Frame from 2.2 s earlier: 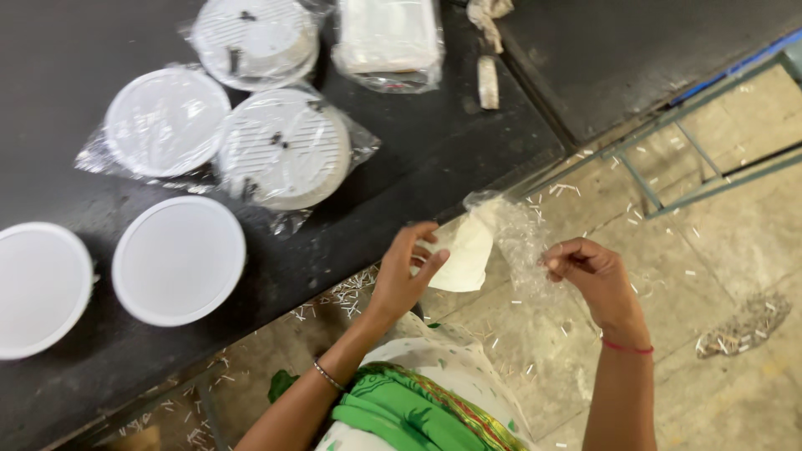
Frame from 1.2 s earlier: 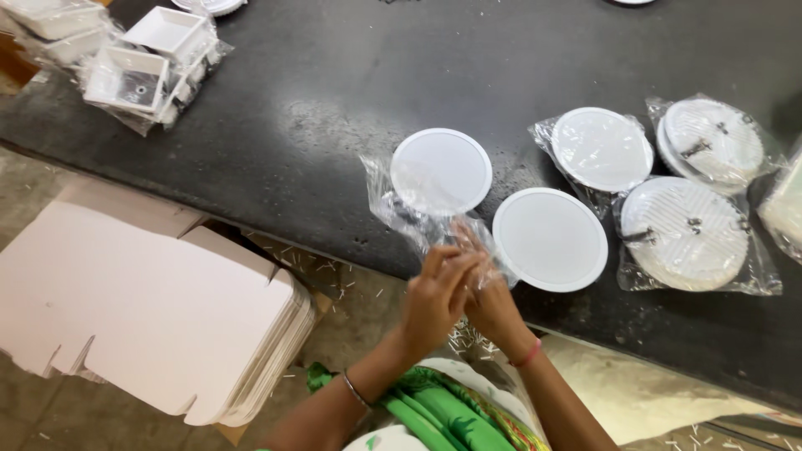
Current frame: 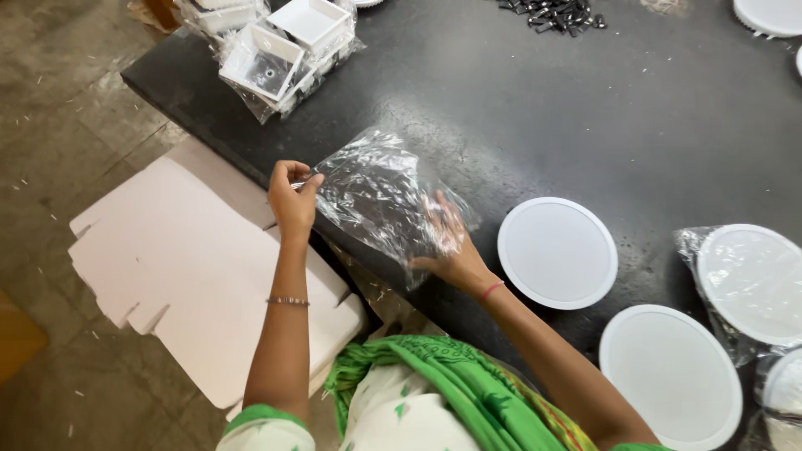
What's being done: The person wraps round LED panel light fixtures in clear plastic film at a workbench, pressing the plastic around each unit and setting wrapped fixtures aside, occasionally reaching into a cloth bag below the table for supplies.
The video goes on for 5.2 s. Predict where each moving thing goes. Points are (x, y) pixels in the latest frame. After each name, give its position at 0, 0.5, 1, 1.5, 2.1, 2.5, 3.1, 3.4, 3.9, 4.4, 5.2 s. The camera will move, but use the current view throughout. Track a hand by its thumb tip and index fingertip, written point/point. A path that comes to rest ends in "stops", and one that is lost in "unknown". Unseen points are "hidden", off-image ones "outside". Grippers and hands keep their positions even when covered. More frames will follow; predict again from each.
round white LED panel light: (558, 253) (558, 253) (559, 244) (539, 276) (543, 287) (547, 282) (518, 240) (522, 236) (536, 231) (529, 326) (548, 340)
clear plastic bag: (386, 200) (387, 202) (377, 192) (414, 206) (470, 202) (504, 225) (526, 241) (522, 253) (544, 237) (533, 307) (546, 328)
left hand: (322, 178)/(306, 172) (402, 177)/(388, 144) (441, 227)/(435, 181) (484, 217)/(480, 200) (542, 274)/(551, 241) (578, 297)/(591, 270) (559, 325)/(576, 286) (496, 320)/(532, 271) (529, 232)/(544, 236) (507, 222)/(538, 245) (571, 278)/(568, 257)
right hand: (410, 268)/(424, 203) (425, 279)/(434, 235) (594, 298)/(573, 264) (615, 286)/(596, 280) (599, 314)/(583, 304) (602, 315)/(588, 304) (566, 276)/(557, 264) (563, 267)/(557, 258) (673, 282)/(651, 269) (578, 299)/(553, 281) (556, 295)/(551, 280)

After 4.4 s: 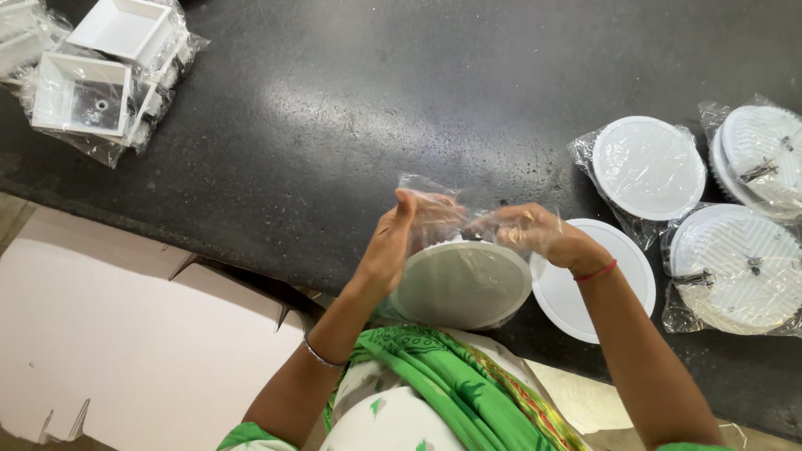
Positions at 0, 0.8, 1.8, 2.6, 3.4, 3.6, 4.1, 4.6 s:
round white LED panel light: (461, 283) (479, 292) (465, 290) (562, 158) (644, 163) stops
clear plastic bag: (461, 263) (477, 279) (466, 282) (560, 158) (634, 161) stops
white cloth sack: (576, 395) (576, 395) (576, 395) (576, 395) (576, 395) (576, 395) (588, 379) (589, 378)
left hand: (406, 193)/(446, 204) (479, 228)/(471, 208) (455, 242)/(468, 239) (405, 215)/(409, 180) (522, 273)/(529, 255) (557, 282)/(567, 259) outside outside/(662, 432)
right hand: (499, 240)/(475, 230) (479, 244)/(471, 231) (475, 239)/(481, 237) (588, 226)/(614, 191) (664, 284)/(680, 269) (632, 393)/(627, 379) (666, 420)/(701, 412) (659, 435)/(665, 423)

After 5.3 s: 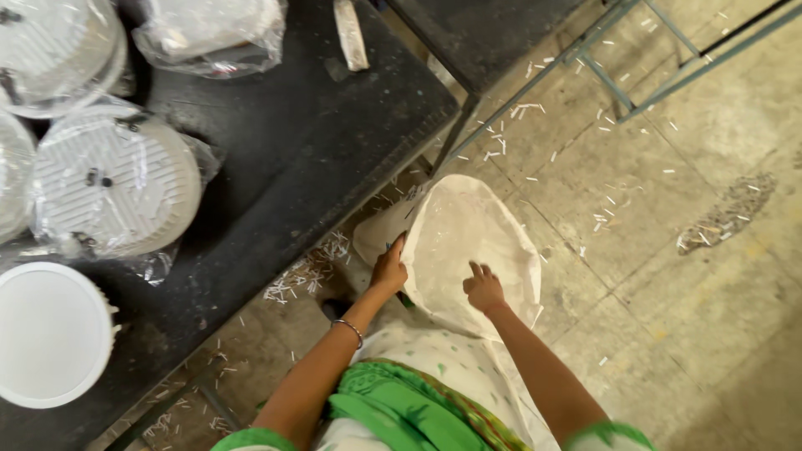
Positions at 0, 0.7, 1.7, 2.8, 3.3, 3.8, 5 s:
clear plastic bag: hidden hidden hidden (347, 282) outside outside outside
white cloth sack: (461, 251) (441, 212) (472, 256) (400, 239) stops
left hand: (401, 261)/(405, 227) (399, 238)/(374, 208) (413, 265)/(425, 230) (275, 274)/(287, 262) outside outside outside
right hand: (466, 295)/(466, 287) (474, 281)/(472, 265) (442, 258)/(441, 241) (396, 242)/(390, 238) (24, 382)/outside outside (10, 399)/outside

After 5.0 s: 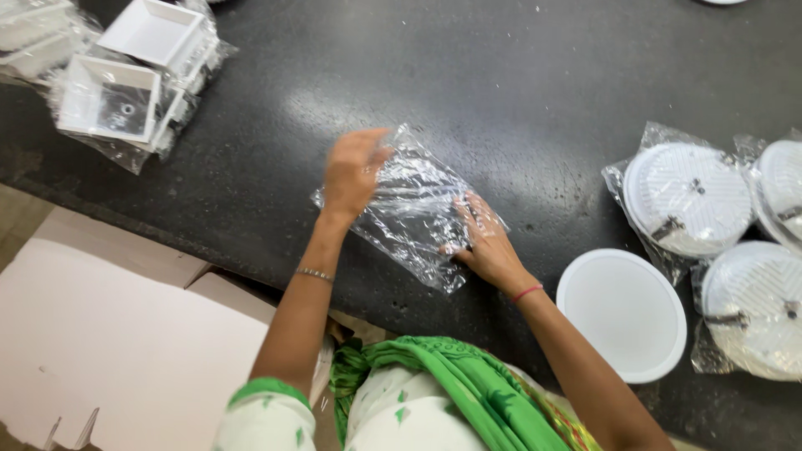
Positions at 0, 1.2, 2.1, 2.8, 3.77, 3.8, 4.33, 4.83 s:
round white LED panel light: (620, 314) (602, 284) (556, 282) (527, 259) (586, 346) (586, 347) (602, 358) (583, 355)
clear plastic bag: (411, 207) (438, 234) (503, 246) (535, 273) (592, 324) (592, 324) (603, 340) (584, 337)
left hand: (390, 158)/(386, 138) (492, 236)/(487, 212) (591, 298)/(595, 263) (512, 337)/(550, 289) (557, 259)/(562, 268) (561, 259)/(562, 266) (619, 295)/(610, 272) (598, 303)/(594, 264)
right hand: (442, 253)/(457, 199) (669, 295)/(655, 296) (612, 295)/(595, 284) (571, 275)/(559, 269) (618, 305)/(586, 284) (615, 306)/(584, 284) (594, 290)/(571, 274) (591, 280)/(572, 274)

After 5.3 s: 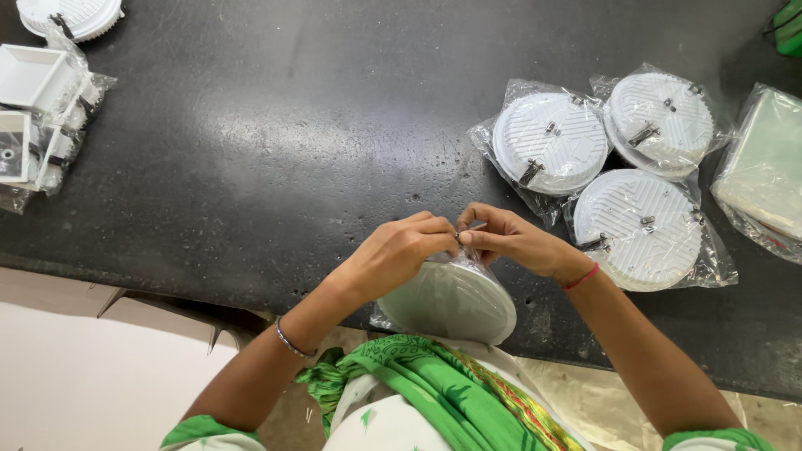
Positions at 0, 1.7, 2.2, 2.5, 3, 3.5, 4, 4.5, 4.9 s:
round white LED panel light: (447, 298) hidden hidden hidden (624, 151) stops
clear plastic bag: (447, 291) hidden hidden hidden (624, 149) stops
round white LED panel light: (69, 10) (69, 10) outside (83, 6) (339, 126) (469, 185) (449, 113) (440, 118) (440, 118)
round white LED panel light: hidden (80, 24) (95, 26) (117, 31) (357, 165) (390, 226) (418, 220) stops
left hand: (438, 253)/(452, 250) (141, 47)/(120, 53) (82, 12)/(110, 18) (115, 29)/(98, 42) (331, 171)/(314, 152) (380, 255)/(354, 234) (331, 291)/(320, 272) (114, 288)/(110, 279) (119, 229)/(81, 225)

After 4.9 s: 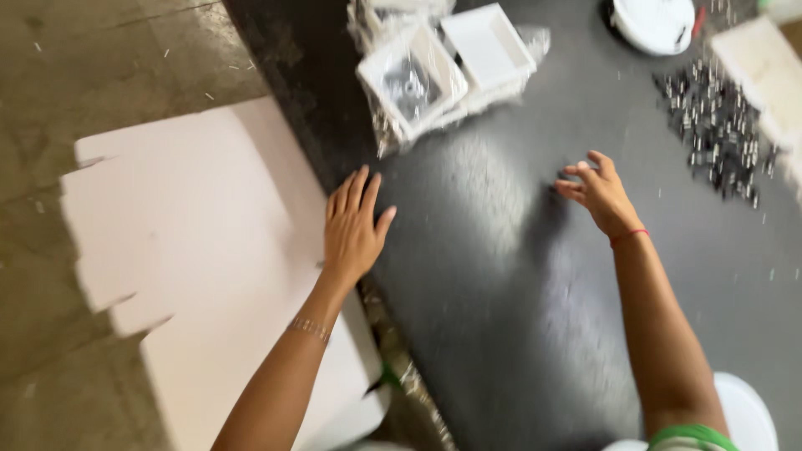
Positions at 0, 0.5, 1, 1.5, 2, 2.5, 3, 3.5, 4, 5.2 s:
round white LED panel light: (654, 18) (660, 10) (651, 34) (533, 236) (508, 411) (687, 340) (689, 382) hidden hidden hidden
round white LED panel light: (648, 44) (636, 29) (624, 52) (504, 274) (514, 363) (521, 383) (541, 355) outside hidden hidden
left hand: (394, 205)/(374, 171) (388, 223)/(374, 190) (385, 223)/(371, 192) (400, 213)/(388, 184) (460, 342)/(465, 310) (463, 360)/(460, 318) (471, 350)/(458, 308) outside outside outside
right hand: (583, 165)/(589, 153) (671, 34)/(679, 29) (656, 61)/(653, 45) (562, 285)/(568, 265) outside/(544, 442) (680, 360)/(689, 339) outside outside outside outside

